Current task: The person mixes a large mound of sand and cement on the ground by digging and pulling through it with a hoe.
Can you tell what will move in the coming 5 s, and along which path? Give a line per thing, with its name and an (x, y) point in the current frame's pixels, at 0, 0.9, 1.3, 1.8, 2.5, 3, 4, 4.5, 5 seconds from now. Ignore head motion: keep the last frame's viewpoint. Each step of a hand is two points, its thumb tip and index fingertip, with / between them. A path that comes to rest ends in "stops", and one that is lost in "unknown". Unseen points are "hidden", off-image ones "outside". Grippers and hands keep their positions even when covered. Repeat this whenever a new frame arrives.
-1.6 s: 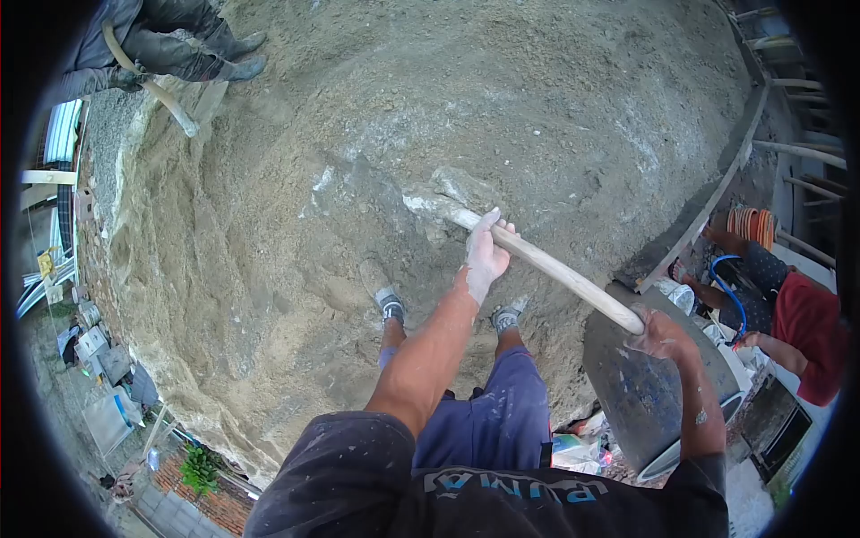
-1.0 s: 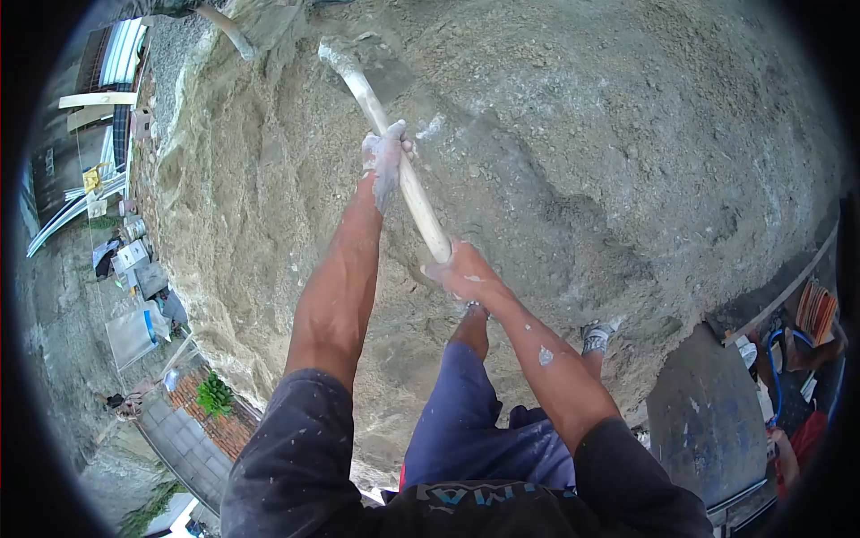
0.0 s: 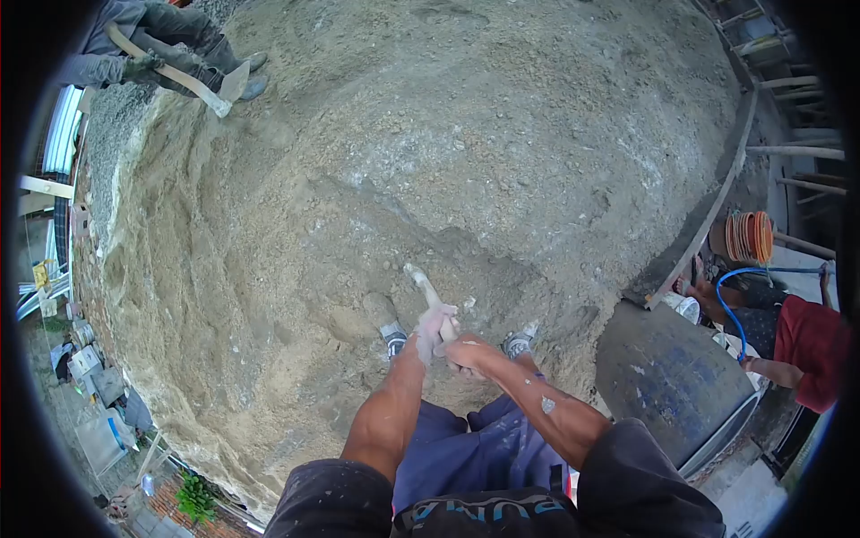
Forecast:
hoe with pale wooden handle: (433, 299) (272, 209) (446, 317) (557, 247) (271, 276) (461, 300) (568, 283) (373, 370) (272, 286)
left hand: (453, 308)/(450, 310) (292, 207)/(295, 218) (476, 341)/(474, 345) (496, 216)/(499, 220) (251, 239)/(251, 245) (493, 320)/(490, 324) (539, 243)/(545, 258) (325, 337)/(329, 346) (321, 289)/(328, 297)
right hand: (437, 350)/(454, 364) (341, 302)/(356, 287) (460, 383)/(475, 392) (692, 300)/(687, 272) (376, 371)/(382, 350) (488, 364)/(501, 360) (672, 328)/(670, 319) (504, 408)/(505, 393) (361, 330)/(365, 316)

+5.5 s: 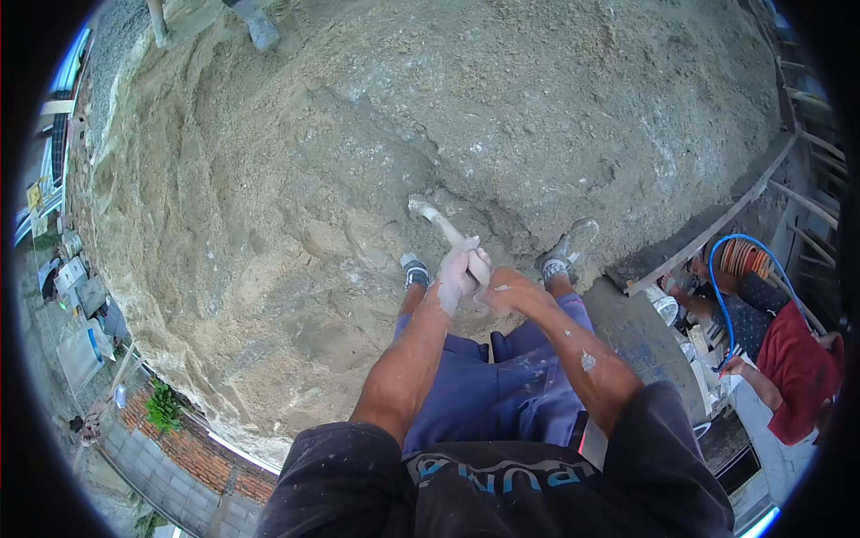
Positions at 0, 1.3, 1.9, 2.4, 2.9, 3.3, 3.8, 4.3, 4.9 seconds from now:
hoe with pale wooden handle: (453, 237) (390, 372) (444, 273) (534, 265) (715, 185) (459, 322) (339, 283) (514, 285) (719, 224)
left hand: (476, 238)/(474, 244) (330, 346)/(334, 355) (489, 299)/(494, 307) (506, 242)/(514, 249) (679, 156)/(683, 162) (407, 299)/(409, 305) (379, 293)/(387, 298) (532, 285)/(533, 293) (697, 195)/(697, 198)
right hand: (479, 300)/(497, 297) (518, 379)/(512, 366) (501, 343)/(509, 329) (607, 318)/(611, 298) (800, 218)/(798, 205) (572, 331)/(572, 323) (427, 339)/(432, 325) (536, 344)/(552, 340) (789, 269)/(792, 257)

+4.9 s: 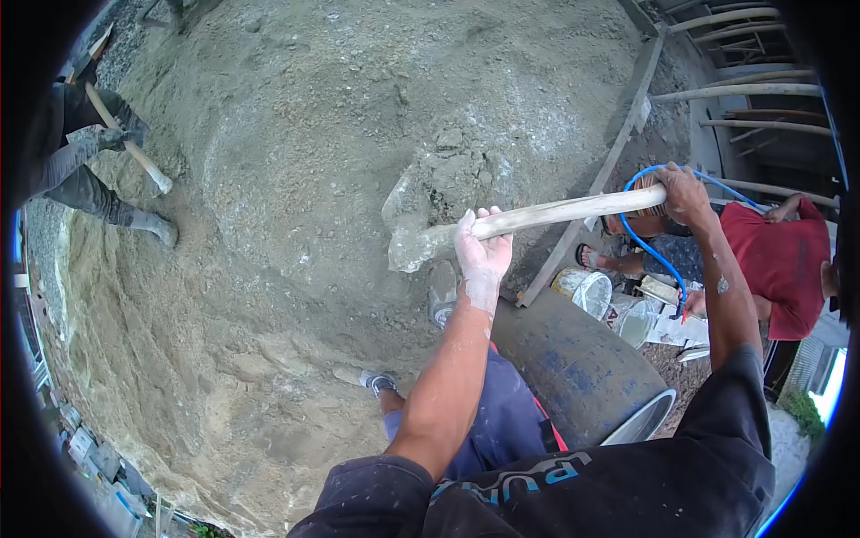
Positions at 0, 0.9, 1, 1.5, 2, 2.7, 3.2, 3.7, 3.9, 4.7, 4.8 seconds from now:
hoe with pale wooden handle: (517, 219) (281, 395) (326, 379) (369, 360) (466, 302) (288, 439) (242, 355) (344, 347) (333, 353) (367, 332) (316, 370)
left hand: (466, 211)/(471, 213) (294, 384)/(302, 388) (348, 374)/(352, 378) (376, 339)/(383, 343) (428, 290)/(438, 295) (288, 421)/(293, 426) (273, 349)/(274, 351) (381, 349)/(379, 355) (354, 343)/(357, 348) (344, 324)/(350, 330) (302, 354)/(305, 358)
right hand: (663, 198)/(660, 182) (342, 408)/(343, 398) (379, 409)/(385, 400) (397, 406)/(415, 394) (639, 304)/(633, 289) (348, 473)/(356, 464) (272, 393)/(274, 392) (379, 393)/(385, 395) (359, 393)/(368, 390) (523, 359)/(519, 341) (434, 406)/(437, 393)

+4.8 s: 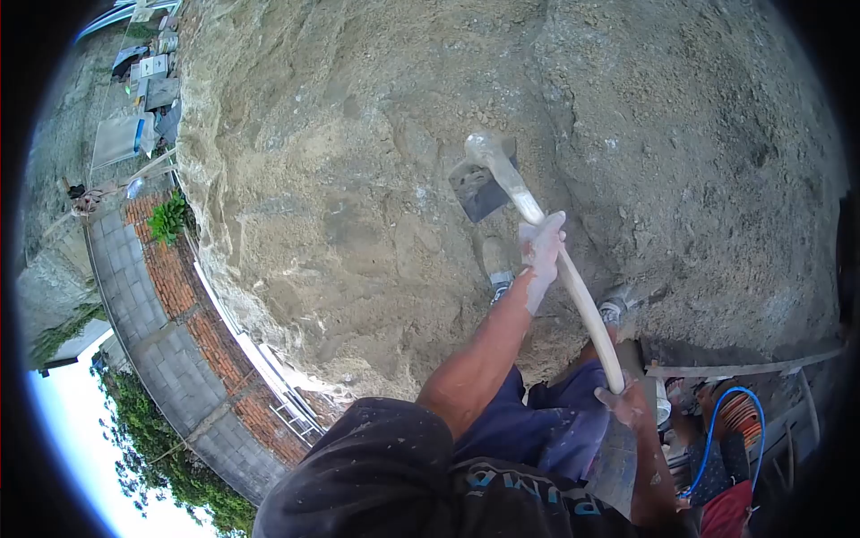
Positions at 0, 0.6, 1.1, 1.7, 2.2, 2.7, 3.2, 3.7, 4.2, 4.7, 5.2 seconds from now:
hoe with pale wooden handle: (551, 242) (531, 263) (622, 293) (608, 301) (449, 194) (591, 282) (769, 388) (534, 299) (547, 271) (624, 351) (627, 358)
left hand: (561, 215)/(555, 221) (555, 285)/(550, 288) (625, 272)/(622, 282) (612, 274)/(608, 284) (472, 197)/(473, 209) (593, 278)/(588, 285) (764, 341)/(761, 350) (502, 214)/(500, 226) (562, 298)/(559, 309) (626, 357)/(621, 362) (625, 330)/(620, 334)
right hand: (599, 394)/(607, 384) (536, 333)/(541, 341) (653, 380)/(667, 364) (705, 407)/(712, 399) (489, 288)/(510, 274) (600, 359)/(603, 358) unknown

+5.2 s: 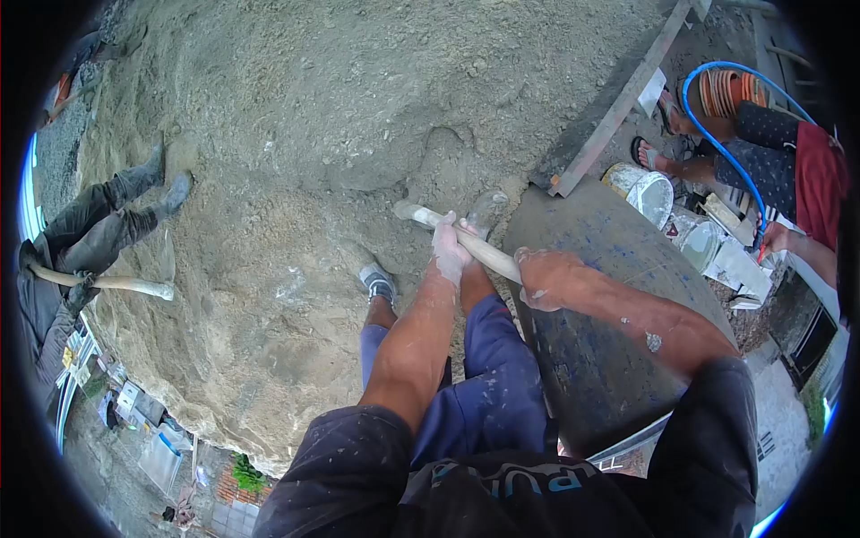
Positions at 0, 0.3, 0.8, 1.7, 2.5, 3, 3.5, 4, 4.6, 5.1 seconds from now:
hoe with pale wooden handle: (460, 237) (462, 233) (495, 221) (378, 184) (246, 280) (338, 174) (317, 256) (351, 214) (660, 140) (374, 326)
left hand: (452, 212)/(454, 219) (453, 203)/(455, 210) (452, 192)/(453, 199) (421, 155)/(420, 170) (276, 266)/(278, 277) (400, 135)/(396, 151) (377, 236)/(378, 260) (377, 206)/(371, 217) (578, 101)/(584, 113) (340, 307)/(344, 317)
right hand: (533, 286)/(532, 268) (563, 273)/(555, 250) (703, 251)/(699, 234) (546, 246)/(553, 199) (320, 288)/(323, 279) (496, 220)/(499, 160) (457, 336)/(454, 271) (398, 266)/(404, 250) (832, 196)/(825, 174) (531, 316)/(529, 292)

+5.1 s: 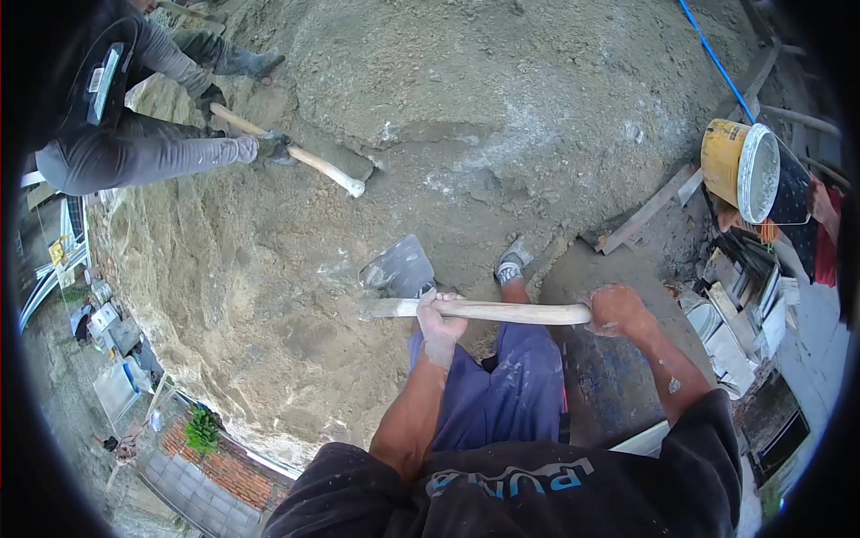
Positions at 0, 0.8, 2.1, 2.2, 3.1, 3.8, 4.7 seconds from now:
hoe with pale wooden handle: (468, 309) (422, 207) (414, 299) (376, 302) (469, 189) (528, 204) (510, 209)
left hand: (433, 289)/(435, 298) (452, 218)/(448, 223) (385, 268)/(386, 274) (351, 278)/(353, 283) (477, 183)/(479, 190) (486, 172)/(487, 182) (536, 224)/(536, 231)
right hand: (592, 323)/(592, 308) (474, 260)/(478, 254) (519, 337)/(514, 326) (467, 350)/(466, 338) (536, 225)/(540, 219) (652, 257)/(647, 252) (544, 268)/(554, 265)

